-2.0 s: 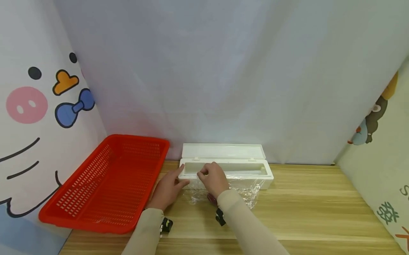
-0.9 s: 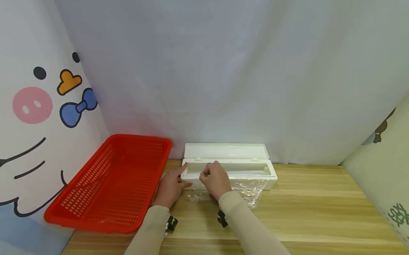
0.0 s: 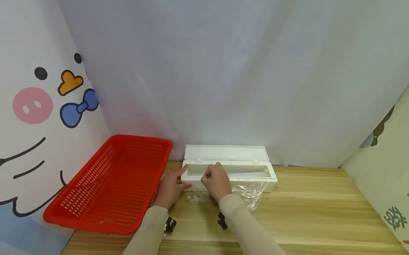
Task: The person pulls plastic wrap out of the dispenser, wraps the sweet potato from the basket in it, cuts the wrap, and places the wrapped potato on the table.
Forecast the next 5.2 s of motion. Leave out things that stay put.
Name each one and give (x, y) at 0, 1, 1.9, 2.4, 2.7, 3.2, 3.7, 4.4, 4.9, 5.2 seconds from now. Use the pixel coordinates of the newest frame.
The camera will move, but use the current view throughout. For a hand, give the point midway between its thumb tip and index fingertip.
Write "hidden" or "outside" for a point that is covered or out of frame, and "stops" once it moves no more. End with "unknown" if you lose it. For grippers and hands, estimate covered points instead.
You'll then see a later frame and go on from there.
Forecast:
right hand: (204, 176) (207, 176) (207, 175) (207, 175) (213, 175) (215, 174) (215, 174) (215, 174) stops

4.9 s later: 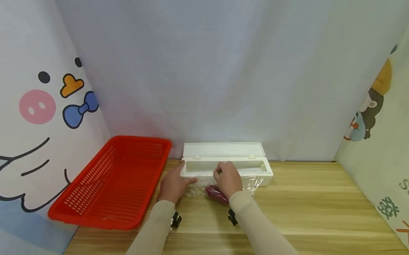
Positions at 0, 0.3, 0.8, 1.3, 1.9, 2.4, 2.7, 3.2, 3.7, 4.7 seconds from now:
green sliding cutter: hidden hidden hidden hidden hidden (226, 173) (234, 173) (239, 173) (243, 174) (256, 174)
right hand: (213, 171) (214, 171) (216, 172) (217, 172) (218, 172) (220, 172) (226, 171) (230, 171) (233, 171) (245, 170)

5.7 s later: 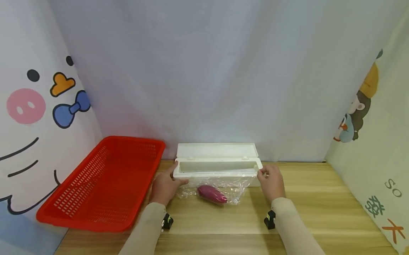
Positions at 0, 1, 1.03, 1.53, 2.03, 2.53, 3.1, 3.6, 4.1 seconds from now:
purple sweet potato: (212, 194) (212, 194) (212, 194) (205, 207) (210, 206) (216, 207) (211, 206) stops
clear plastic wrap sheet: (213, 190) (202, 194) (202, 195) (201, 199) (197, 199) (215, 203) (212, 201) (216, 203) (214, 207)
left hand: (182, 167) (180, 185) (181, 185) (190, 192) unknown
right hand: (254, 169) (221, 191) (220, 192) (211, 198) (214, 200) (216, 199) (213, 199) (215, 200) (213, 204)

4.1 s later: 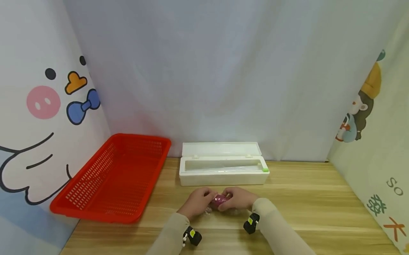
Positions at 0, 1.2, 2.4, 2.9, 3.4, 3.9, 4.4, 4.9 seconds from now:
left hand: (214, 190) (209, 193) (213, 189) (214, 185) (218, 192) (219, 197) (216, 192) (218, 202)
right hand: (217, 200) (219, 194) (228, 193) (220, 196) (222, 193) (224, 204) (220, 199) (218, 201)

